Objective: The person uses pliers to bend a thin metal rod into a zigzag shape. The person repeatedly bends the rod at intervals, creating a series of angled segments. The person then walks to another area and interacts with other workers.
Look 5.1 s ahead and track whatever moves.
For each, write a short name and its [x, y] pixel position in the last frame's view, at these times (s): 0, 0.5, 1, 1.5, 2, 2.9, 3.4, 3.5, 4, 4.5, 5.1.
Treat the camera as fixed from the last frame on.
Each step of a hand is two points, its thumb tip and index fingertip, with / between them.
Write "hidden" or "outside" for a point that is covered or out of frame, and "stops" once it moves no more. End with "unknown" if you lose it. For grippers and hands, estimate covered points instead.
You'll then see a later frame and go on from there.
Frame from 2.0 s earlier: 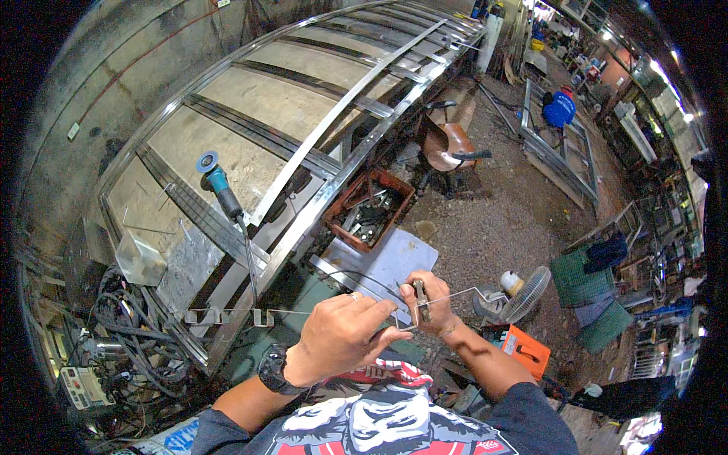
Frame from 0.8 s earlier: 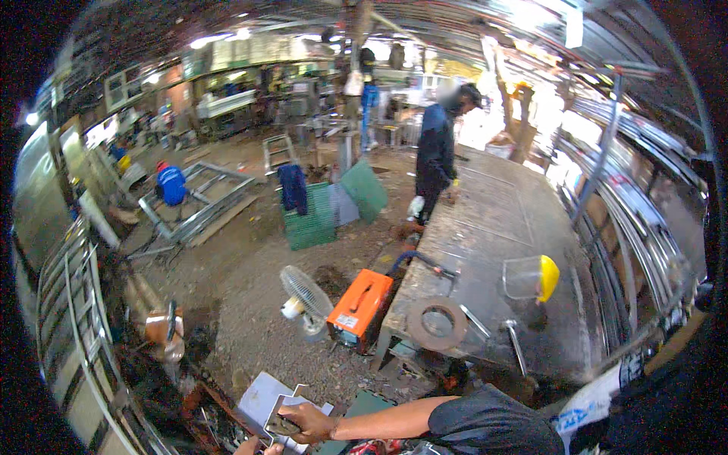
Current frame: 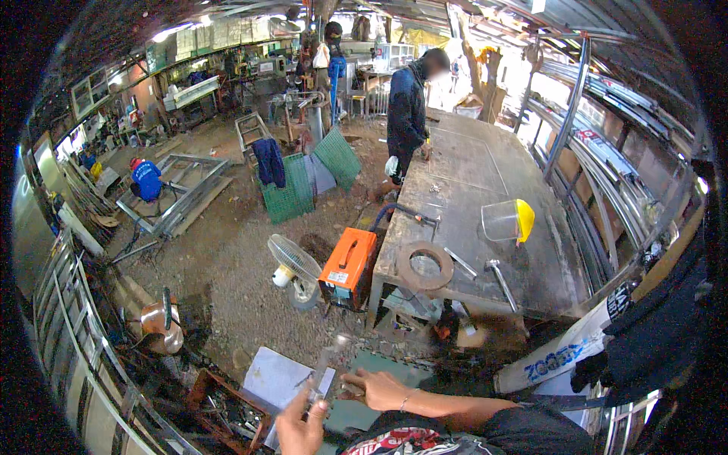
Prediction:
thin zigzag-bent metal rod: [314, 387] [307, 359] [350, 311] [347, 307] [347, 315] [402, 294] [418, 268] [426, 259] [446, 203] [462, 242] [470, 235]
metal locking pliers: [355, 389] [413, 360] [429, 337] [416, 333] [439, 328] [486, 274] stops
left hand: [320, 405]/[307, 388] [319, 380]/[321, 374] [360, 336]/[359, 336] [356, 331]/[354, 328] [354, 338]/[347, 325] [418, 304]/[404, 281] [433, 277]/[419, 256] [439, 266]/[426, 244] [481, 181]/[457, 155] [322, 385]/[317, 384] [268, 409]/[270, 412]
right hand: [352, 396]/[339, 377] [400, 347]/[404, 363] [414, 330]/[429, 344] [414, 343]/[420, 341] [434, 345]/[435, 334] [483, 285]/[488, 266] [483, 278]/[488, 262] [479, 271]/[486, 263] [436, 266]/[434, 261] [466, 258]/[471, 255] [332, 305]/[329, 300]

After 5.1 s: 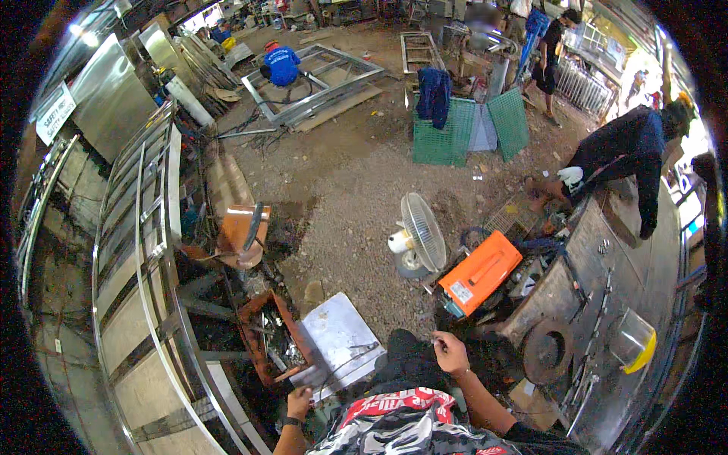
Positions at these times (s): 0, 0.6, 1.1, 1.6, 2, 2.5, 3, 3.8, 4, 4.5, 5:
left hand: [310, 389]/[311, 390] [288, 249]/[288, 249] [315, 175]/[315, 180] [345, 124]/[344, 125] [400, 135]/[397, 139] [479, 111]/[477, 114] [504, 115]/[503, 118] [539, 103]/[537, 105] [546, 103]/[545, 104] [585, 90]/[584, 91] [591, 105]/[590, 106]
right hand: [436, 343]/[436, 334] [407, 277]/[413, 277] [424, 202]/[428, 206] outside outside [540, 141]/[543, 142] [542, 169]/[542, 171] [586, 129]/[586, 133] [587, 127]/[586, 131] [601, 129]/[599, 130] [628, 140]/[627, 142]

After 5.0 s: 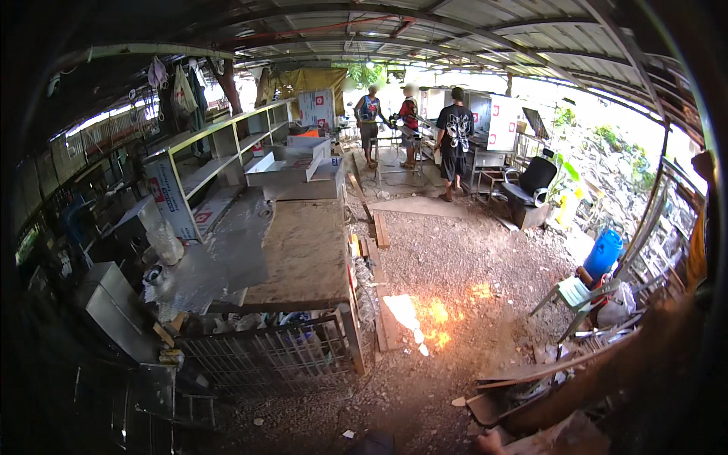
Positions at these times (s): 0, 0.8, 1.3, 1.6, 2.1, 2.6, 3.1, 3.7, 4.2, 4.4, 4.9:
left hand: outside [384, 277]/[383, 280] [380, 271]/[381, 276] [380, 241]/[381, 244] [382, 198]/[381, 201] [373, 193]/[372, 196] [362, 175]/[361, 179] [364, 162]/[363, 165] [365, 161]/[365, 163] [364, 161]/[364, 163] [362, 157]/[362, 158]
right hand: [477, 437]/[477, 436] [453, 322]/[452, 326] [453, 232]/[453, 234] [447, 242]/[448, 247] [435, 214]/[435, 216] [415, 172]/[414, 174] [405, 172]/[405, 175] [390, 156]/[390, 159] [389, 151]/[389, 152] stops

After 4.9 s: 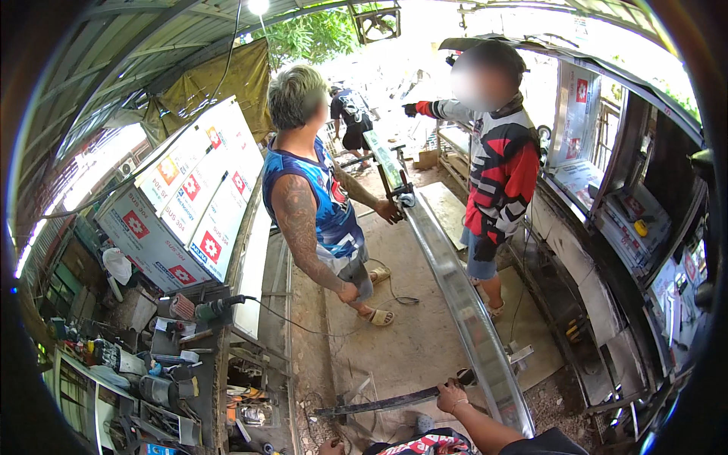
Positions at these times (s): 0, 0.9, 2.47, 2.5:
left hand: [342, 441]/[343, 436] [351, 439]/[348, 435] [349, 453]/[349, 452] [350, 454]/[349, 452]

